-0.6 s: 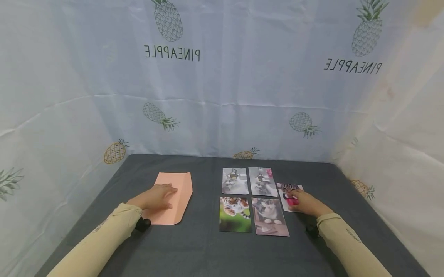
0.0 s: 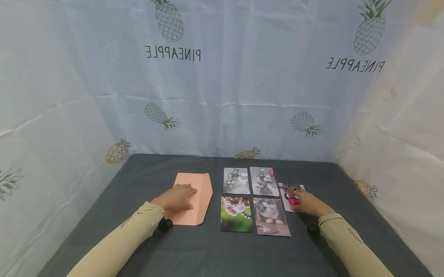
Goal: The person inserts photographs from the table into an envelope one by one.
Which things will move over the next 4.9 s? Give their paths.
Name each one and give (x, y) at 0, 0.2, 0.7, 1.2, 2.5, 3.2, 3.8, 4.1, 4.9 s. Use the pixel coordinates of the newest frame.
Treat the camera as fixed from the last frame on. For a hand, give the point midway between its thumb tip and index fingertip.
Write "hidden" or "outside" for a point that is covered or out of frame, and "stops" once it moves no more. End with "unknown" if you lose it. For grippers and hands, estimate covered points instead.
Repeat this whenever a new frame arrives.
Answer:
peach paper envelope: (189, 199) (194, 199) (198, 199) stops
photo of tabby cat with pink ball: (293, 197) (293, 197) (293, 197) (293, 197) (296, 197) (300, 194) (284, 180) (268, 179) (237, 191)
left hand: (193, 201) (197, 201) (202, 201) stops
right hand: (292, 206) (292, 206) (291, 206) (292, 204) (304, 192) (307, 183) (292, 167) (277, 166) (244, 178)

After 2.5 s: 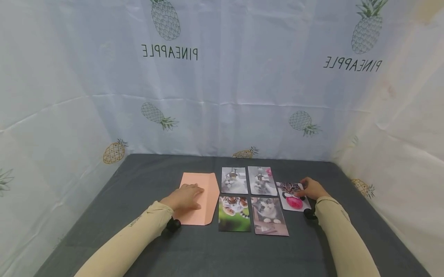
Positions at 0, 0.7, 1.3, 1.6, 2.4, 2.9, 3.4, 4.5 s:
photo of tabby cat with pink ball: (293, 197) (298, 193) (281, 179) (265, 179) (234, 191) (225, 196) (222, 196) (219, 195)
right hand: (302, 192) (305, 182) (289, 166) (275, 166) (242, 178) (232, 183) (228, 183) (224, 181)

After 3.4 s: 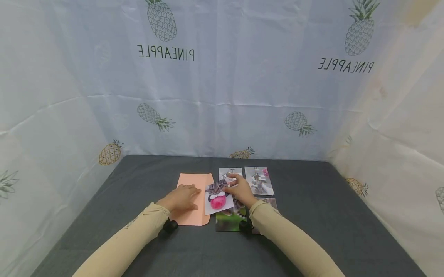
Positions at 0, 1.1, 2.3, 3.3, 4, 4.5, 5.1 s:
right hand: (225, 183) (221, 182) (219, 178) (217, 179) (224, 191) (221, 195) (221, 195)

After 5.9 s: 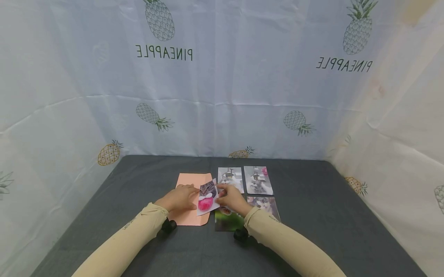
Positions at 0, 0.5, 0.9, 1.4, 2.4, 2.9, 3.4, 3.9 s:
right hand: (214, 195) (211, 196) (209, 196) (206, 200) (202, 201) stops

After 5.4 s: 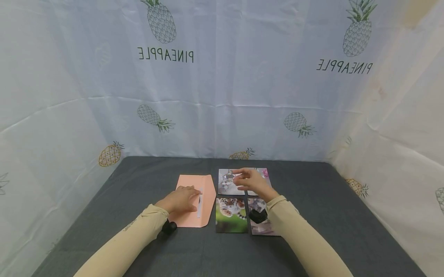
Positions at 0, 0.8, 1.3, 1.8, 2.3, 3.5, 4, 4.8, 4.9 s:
photo of grey and white kitten: (262, 216) (262, 216) (262, 216) (266, 217) (266, 217) (265, 215) (267, 201) (239, 195) (235, 195)
right hand: (233, 179) (274, 201) (274, 207) (274, 208) (275, 208) (277, 204) (277, 187) (251, 180) (246, 181)

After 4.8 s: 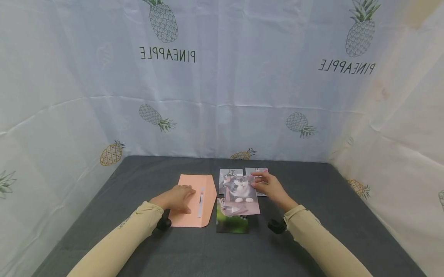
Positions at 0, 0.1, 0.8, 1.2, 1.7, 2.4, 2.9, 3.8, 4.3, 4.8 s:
photo of grey and white kitten: (241, 195) (237, 195) (222, 200) (217, 199) (217, 197) (215, 197) (213, 198) (212, 200) (210, 200) (207, 200)
right hand: (252, 181) (247, 181) (231, 185) (226, 185) (225, 181) (222, 181) (219, 182) (221, 196) (217, 198) (213, 198)

